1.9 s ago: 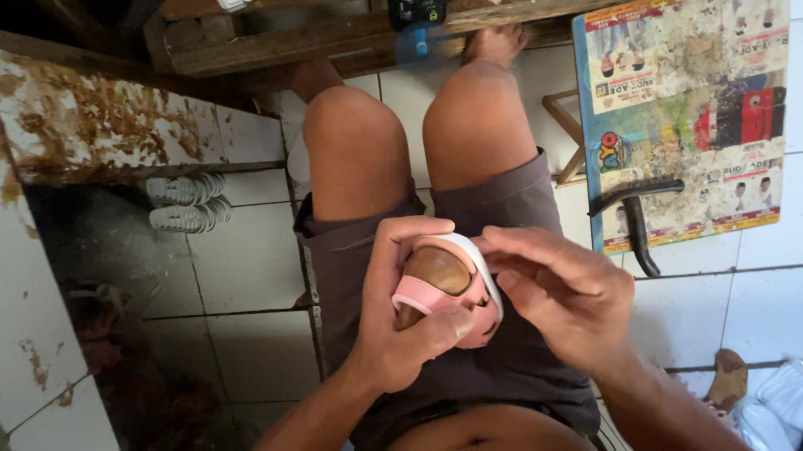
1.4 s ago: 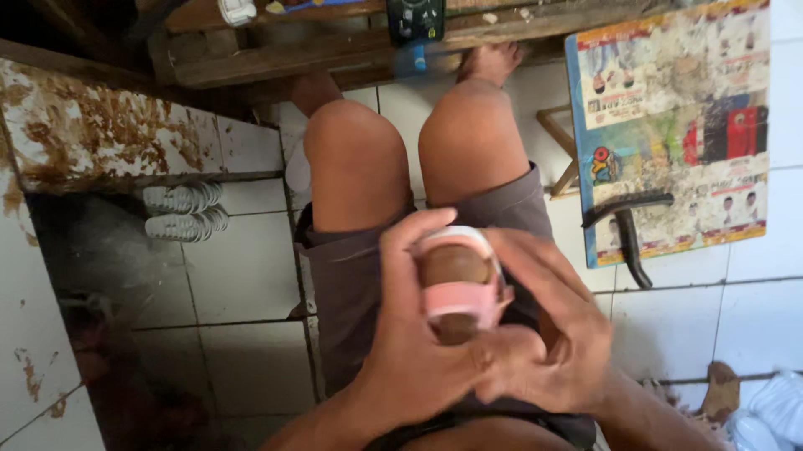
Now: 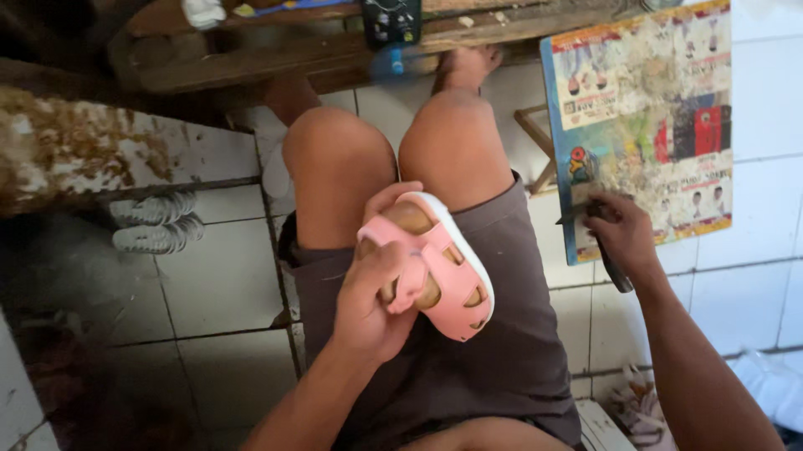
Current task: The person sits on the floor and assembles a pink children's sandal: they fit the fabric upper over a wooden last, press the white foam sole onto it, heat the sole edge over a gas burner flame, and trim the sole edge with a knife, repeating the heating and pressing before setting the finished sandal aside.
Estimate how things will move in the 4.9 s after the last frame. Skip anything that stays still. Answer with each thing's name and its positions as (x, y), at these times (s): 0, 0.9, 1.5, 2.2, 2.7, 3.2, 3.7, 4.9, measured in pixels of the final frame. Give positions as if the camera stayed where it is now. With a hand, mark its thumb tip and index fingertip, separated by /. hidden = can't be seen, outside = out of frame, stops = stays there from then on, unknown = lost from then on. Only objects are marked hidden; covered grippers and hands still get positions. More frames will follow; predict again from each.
pink sandal with white sole on wooden last: (429, 266) (432, 255) (427, 258) (424, 254) (468, 354) (452, 296) (438, 288) (438, 266)
black cobbler's hammer: (605, 236) (572, 238) (576, 277) (571, 303) (606, 306) (572, 224) (559, 205) (587, 303)
left hand: (401, 252)/(411, 191) (418, 245)/(439, 197) (400, 232)/(424, 187) (361, 209)/(395, 186) (455, 336)/(474, 288) (478, 332)/(458, 270) (460, 293)/(452, 256) (424, 225)/(441, 225)
right hand: (584, 219)/(590, 191) (519, 264)/(490, 239) (535, 304)/(502, 281) (542, 317)/(502, 285) (600, 291)/(533, 284) (538, 272)/(496, 262) (528, 250)/(489, 239) (543, 323)/(512, 298)

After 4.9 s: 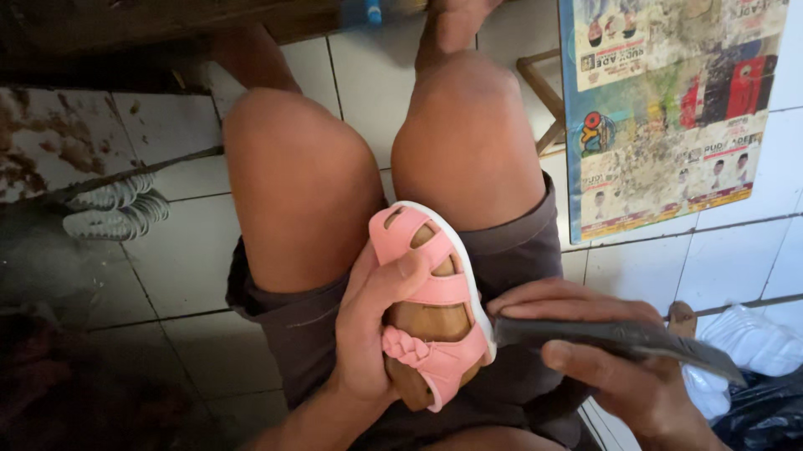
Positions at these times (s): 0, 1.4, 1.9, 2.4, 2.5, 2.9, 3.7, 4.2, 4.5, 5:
pink sandal with white sole on wooden last: (430, 304) (420, 303) (423, 302) (436, 288) (434, 302) (463, 298) (401, 257) (397, 227) (405, 223) (412, 230)
black cobbler's hammer: (609, 341) (613, 299) (617, 280) (640, 270) (635, 262) (645, 249) (602, 311) (604, 348) (606, 345) (582, 347)
left hand: (412, 257)/(433, 246) (424, 278)/(431, 239) (441, 293)/(435, 245) (466, 315)/(451, 263) (463, 305)/(451, 255) (499, 335)/(470, 265) (402, 273)/(331, 184) (407, 201)/(331, 155) (411, 198)/(345, 168) (402, 198)/(347, 148)
right hand: (553, 357)/(516, 321) (533, 313)/(502, 281) (544, 301)/(503, 264) (551, 298)/(513, 258) (553, 297)/(512, 257) (584, 287)/(529, 260) (593, 310)/(528, 263) (549, 310)/(533, 257) (541, 307)/(530, 268) (546, 334)/(515, 274)

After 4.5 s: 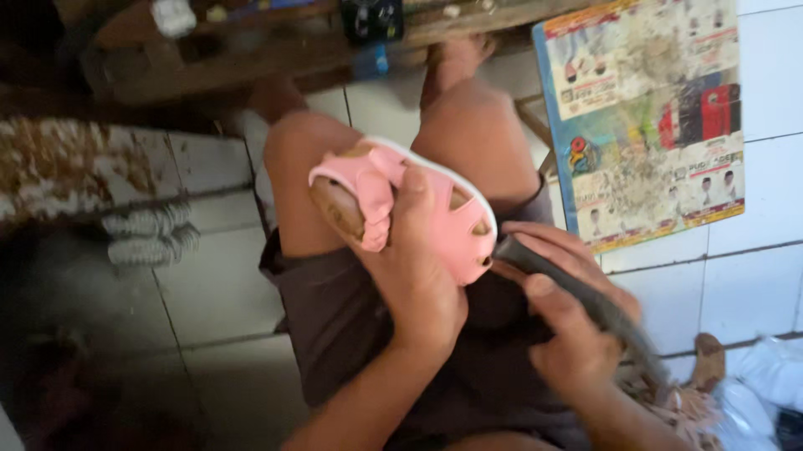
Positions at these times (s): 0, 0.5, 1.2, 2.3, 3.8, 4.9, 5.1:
pink sandal with white sole on wooden last: (406, 209) (411, 212) (394, 216) (427, 225) (413, 244) (413, 248) (421, 250)
black cobbler's hammer: (581, 301) (567, 316) (581, 283) (606, 244) (585, 261) (577, 242) (599, 210)
left hand: (409, 182)/(357, 168) (401, 178)/(359, 151) (436, 223)/(333, 176) (466, 251)/(397, 169) (430, 253)/(426, 189) (442, 278)/(438, 207) (442, 310)/(438, 201)
right hand: (523, 271)/(512, 242) (532, 302)/(506, 260) (534, 287)/(505, 259) (547, 280)/(511, 259) (517, 289)/(487, 259) (505, 262)/(477, 231) (546, 233)/(516, 219)

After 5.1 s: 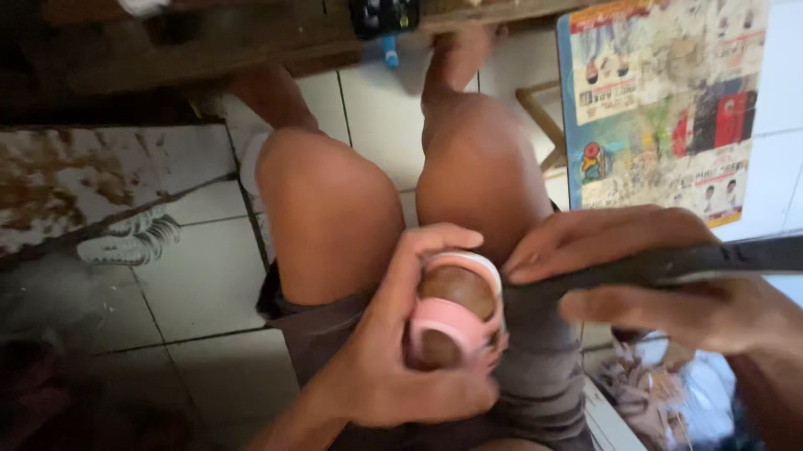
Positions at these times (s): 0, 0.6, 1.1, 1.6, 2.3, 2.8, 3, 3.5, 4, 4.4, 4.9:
pink sandal with white sole on wooden last: (457, 313) (540, 346) (546, 344) (550, 411) (547, 376) (470, 224) (465, 241) (494, 287) (519, 353) (519, 364) (502, 358)
black cobbler's hammer: (646, 269) (608, 180) (608, 207) stops
left hand: (484, 387)/(473, 253) (600, 444)/(539, 253) (602, 434)/(560, 265) outside/(600, 386) (489, 365)/(481, 250) (479, 269)/(466, 190) (466, 268)/(466, 208) (493, 349)/(494, 251) (557, 446)/(513, 324) (556, 442)/(490, 390) (514, 402)/(469, 368)
right hand: (587, 290)/(553, 269) (585, 184)/(602, 151) (537, 382)/(595, 339) outside/(543, 305) (504, 419)/(582, 439) (479, 234)/(486, 131) (471, 251)/(473, 172) (514, 310)/(503, 223) (506, 333)/(573, 313) (503, 347)/(575, 338) (496, 355)/(550, 341)

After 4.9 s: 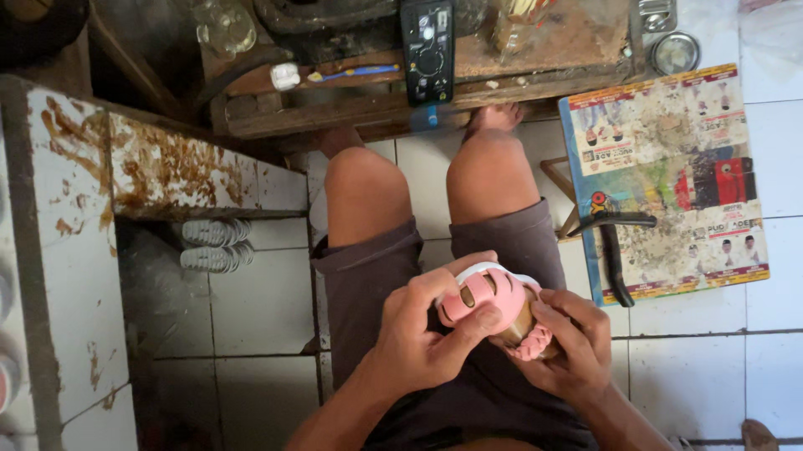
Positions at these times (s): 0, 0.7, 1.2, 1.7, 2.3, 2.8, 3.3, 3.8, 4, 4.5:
pink sandal with white sole on wooden last: (494, 307) (513, 310) (545, 252) (702, 211) (698, 214) (720, 146) (498, 197) (469, 244) (463, 248) (458, 253)
left hand: (494, 314)/(458, 277) (504, 342)/(472, 286) (491, 315)/(456, 235) (456, 280)/(453, 234) (453, 270)/(458, 238) (458, 261)/(463, 236) (538, 241)/(459, 144) (457, 278)/(454, 188) (458, 287)/(439, 184) (479, 311)/(427, 186)
right hand: (500, 337)/(539, 308) (531, 344)/(564, 317) (579, 287)/(602, 259) (685, 221)/(726, 228) (706, 227)/(730, 230) (724, 182)/(684, 155) (524, 291)/(557, 225) (551, 277)/(500, 219) (544, 281)/(494, 222) (522, 279)/(472, 232)

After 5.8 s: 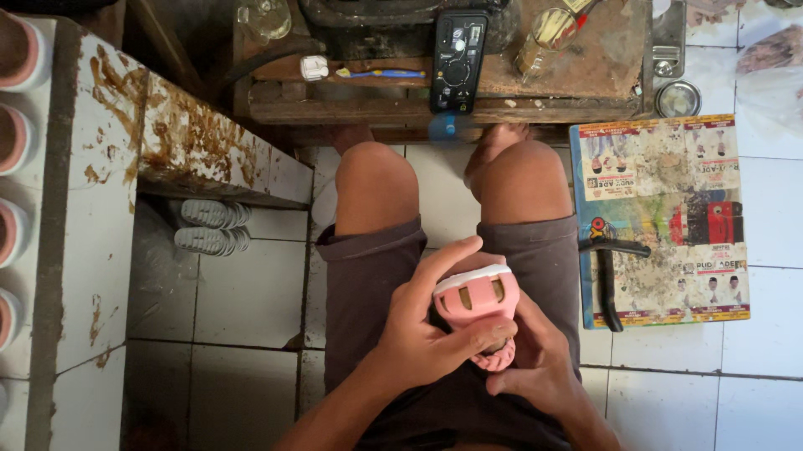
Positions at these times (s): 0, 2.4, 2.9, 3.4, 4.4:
pink sandal with white sole on wooden last: (479, 307) outside outside outside hidden
soleless pink sandal upper on wooden last: hidden hidden hidden outside (613, 116)
left hand: (505, 328)/(475, 243) outside outside outside (340, 220)/(329, 209)

